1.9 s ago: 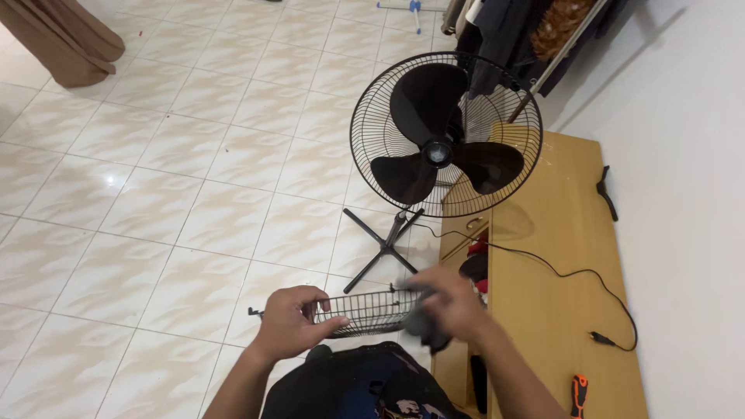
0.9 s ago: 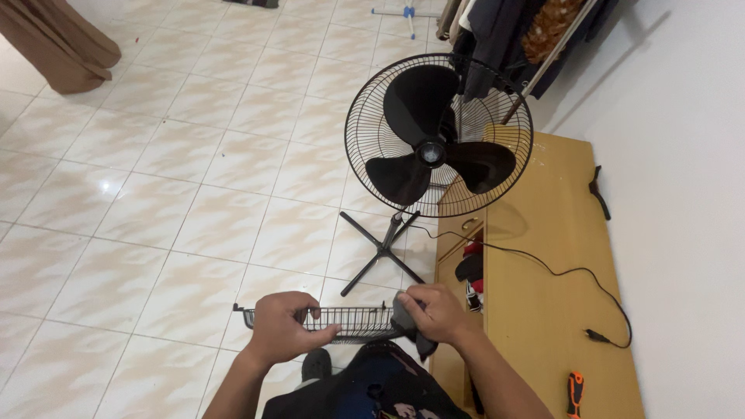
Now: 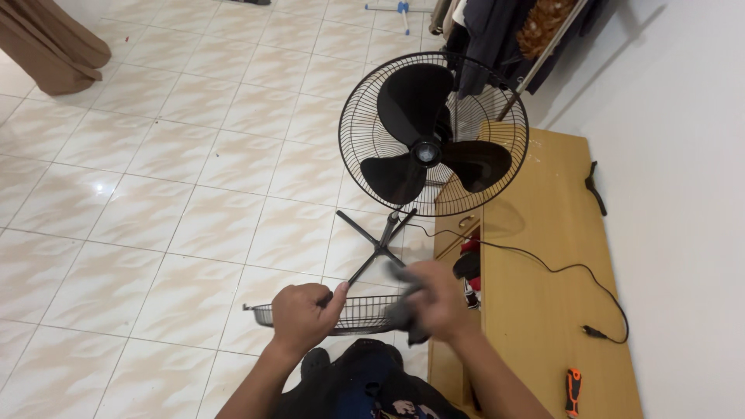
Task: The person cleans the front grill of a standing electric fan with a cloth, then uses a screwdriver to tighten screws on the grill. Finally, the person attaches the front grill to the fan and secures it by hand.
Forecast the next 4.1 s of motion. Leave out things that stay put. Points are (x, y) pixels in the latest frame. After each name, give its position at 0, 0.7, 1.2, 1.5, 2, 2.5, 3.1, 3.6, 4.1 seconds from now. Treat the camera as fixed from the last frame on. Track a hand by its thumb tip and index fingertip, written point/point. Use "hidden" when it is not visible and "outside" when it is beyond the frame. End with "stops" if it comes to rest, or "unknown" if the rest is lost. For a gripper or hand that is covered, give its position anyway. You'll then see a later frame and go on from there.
black wire front fan grill: (349, 315) (347, 313) (354, 310) (345, 316) (356, 294) (345, 304) (357, 312) (349, 322) (344, 313)
gray and yellow cloth: (407, 307) (397, 318) (464, 291) (387, 323) (513, 256) (413, 303) (411, 294) (387, 335) (435, 283)
left hand: (346, 284)/(323, 312) (373, 302)/(348, 301) (330, 276)/(322, 300) (338, 279)/(329, 302) (275, 257)/(279, 289) (297, 267)/(293, 293) (370, 286)/(349, 308) (357, 290)/(338, 316) (331, 278)/(314, 310)
right hand: (410, 292)/(410, 276) (385, 310)/(399, 308) (491, 267)/(474, 263) (380, 316)/(387, 301) (558, 255)/(534, 245) (407, 289)/(415, 282) (426, 267)/(420, 274) (374, 341)/(377, 332) (447, 262)/(435, 261)

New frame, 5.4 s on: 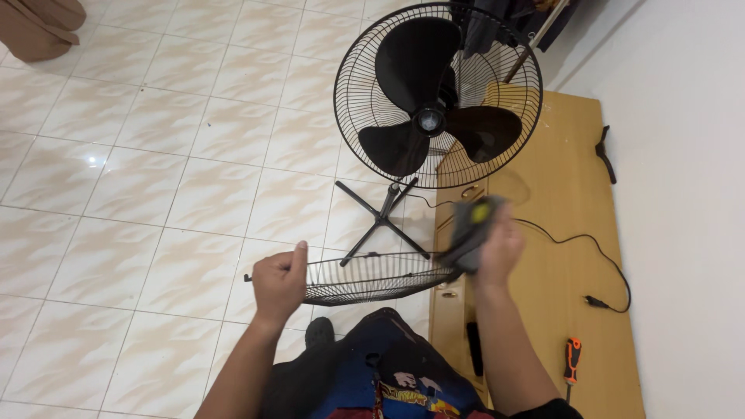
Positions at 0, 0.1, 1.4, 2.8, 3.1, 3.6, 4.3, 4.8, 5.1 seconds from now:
black wire front fan grill: (361, 278) (367, 273) (369, 289) (358, 305) (356, 307) (351, 300) (357, 286) (356, 287) (356, 307)
gray and yellow cloth: (471, 233) (512, 229) (486, 222) (405, 307) (413, 300) (393, 301) (408, 303) (455, 265) (409, 308)
left hand: (304, 243)/(296, 279) (289, 242)/(289, 276) (387, 281)/(347, 290) (374, 290)/(338, 296) (370, 288)/(333, 295) (374, 294)/(336, 297) (360, 289)/(322, 292) (343, 289)/(308, 294) (348, 291)/(316, 292)
right hand: (511, 207)/(485, 205) (559, 214)/(529, 202) (471, 219)/(486, 217) (406, 317)/(395, 310) (410, 308)/(405, 296) (385, 331)/(390, 307) (405, 339)/(407, 311) (461, 259)/(455, 239) (409, 347)/(404, 320)

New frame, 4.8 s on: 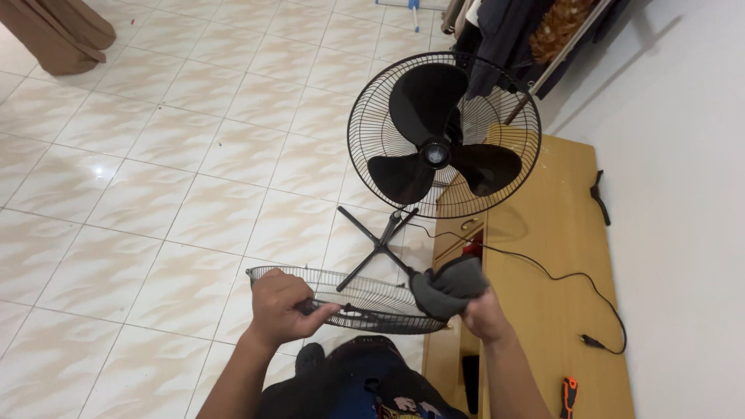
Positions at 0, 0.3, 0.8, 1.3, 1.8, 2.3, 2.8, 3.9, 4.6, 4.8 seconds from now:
black wire front fan grill: (353, 304) (351, 325) (360, 305) (360, 327) (381, 315) (370, 316) (364, 304) (359, 299) (352, 306) (358, 310)
gray and yellow cloth: (448, 289) (403, 329) (448, 289) (417, 325) (450, 298) (426, 328) (473, 269) (452, 286) (406, 280) (414, 275)
left hand: (340, 305)/(305, 309) (345, 307)/(314, 307) (331, 296)/(299, 305) (357, 312)/(328, 280) (386, 342)/(372, 314) (367, 339)/(342, 313) (361, 323)/(329, 303) (372, 319)/(346, 301) (371, 324)/(350, 308) (373, 330)/(351, 312)
right hand: (454, 282)/(449, 264) (401, 367)/(397, 341) (445, 321)/(448, 274) (403, 350)/(417, 334) (442, 300)/(454, 282) (420, 347)/(430, 333) (473, 274)/(475, 262) (452, 300)/(462, 272) (415, 262)/(414, 254) (406, 272)/(413, 256)

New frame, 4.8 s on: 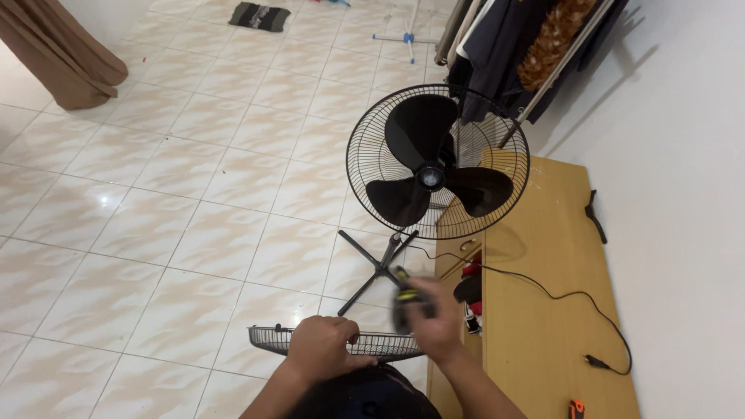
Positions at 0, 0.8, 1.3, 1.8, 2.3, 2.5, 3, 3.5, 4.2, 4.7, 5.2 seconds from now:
black wire front fan grill: (355, 342) (336, 346) (350, 347) (349, 341) (356, 335) (356, 335) (362, 343) (346, 347) (352, 341) stops
gray and yellow cloth: (410, 305) (376, 344) (410, 309) (404, 305) (425, 315) (428, 318) (410, 328) (404, 327) (410, 314) (403, 321) (402, 319)
left hand: (371, 362)/(348, 344) (370, 358)/(350, 341) (374, 364)/(349, 344) (372, 361)/(347, 341) (364, 350)/(335, 335) (366, 349)/(337, 333) (376, 361)/(356, 332) (384, 357)/(362, 343) (378, 349)/(352, 338) (380, 349)/(356, 337) (381, 348)/(358, 336)
right hand: (402, 302)/(409, 285) (371, 377)/(382, 326) (400, 317)/(404, 304) (414, 305)/(413, 293) (410, 320)/(422, 304) (415, 320)/(426, 306) (400, 329)/(410, 312) (390, 332)/(399, 314) (402, 314)/(407, 303) (387, 331)/(390, 321) (387, 329)/(387, 318)

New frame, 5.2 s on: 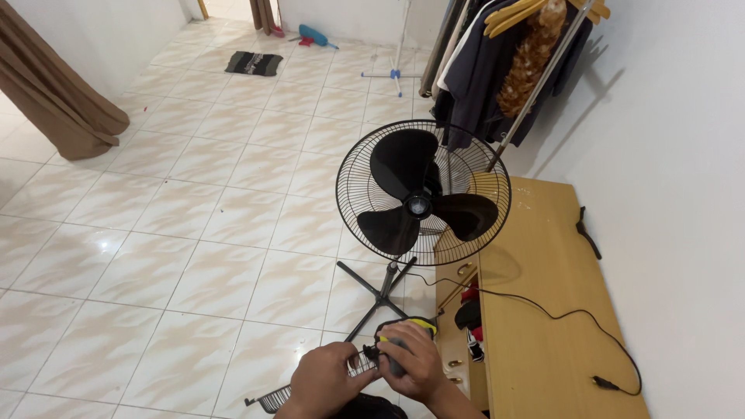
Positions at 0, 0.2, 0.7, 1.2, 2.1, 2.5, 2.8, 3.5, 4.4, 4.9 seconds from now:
black wire front fan grill: (352, 370) (349, 365) (350, 362) (347, 358) (359, 351) (365, 351) (375, 341) (400, 332) (359, 324) (366, 318)
gray and yellow cloth: (398, 343) (416, 334) (403, 338) (404, 327) (420, 325) (425, 322) (483, 324) (538, 379) stops
orange and black screwdriver: outside outside outside outside outside outside outside outside (575, 398) (451, 333)
left hand: (378, 374)/(355, 363) (368, 372)/(345, 361) (368, 371)/(344, 359) (363, 354)/(339, 355) (360, 332)/(343, 342) (359, 332)/(342, 342) (352, 325)/(336, 334) (361, 305)/(342, 324) (312, 326)/(303, 344) (322, 324)/(317, 314)
right hand: (383, 354)/(382, 342) (401, 332)/(403, 316) (392, 338)/(395, 325) (392, 329)/(396, 317) (410, 329)/(417, 313) (413, 318)/(418, 308) (485, 312)/(495, 308) outside (565, 379)/(555, 381) (458, 338)/(444, 332)

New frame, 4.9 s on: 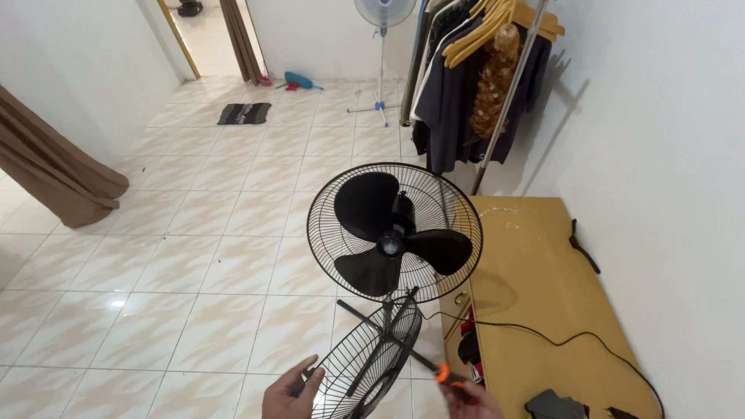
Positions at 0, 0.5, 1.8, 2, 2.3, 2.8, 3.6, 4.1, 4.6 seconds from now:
black wire front fan grill: (367, 361) (351, 363) (339, 379) (337, 383) (346, 381) (353, 389) (343, 397) (328, 381) (325, 377)
orange and black screwdriver: (448, 378) (374, 396) (299, 414) (297, 412) outside outside outside outside (319, 414)
left hand: (321, 372)/(317, 361) (305, 362)/(306, 352) (311, 389)/(315, 379) (313, 391)/(316, 379) (319, 391)/(322, 382) (326, 394)/(327, 392) (327, 393)/(324, 396) (307, 378)/(310, 388) (306, 381)/(308, 390)
right hand: (465, 372)/(451, 366) (413, 392)/(388, 367) outside/(326, 392) outside/(336, 398) outside/(334, 397) outside/(356, 405) outside/(363, 414) (376, 418)/(376, 389) (381, 415)/(384, 396)

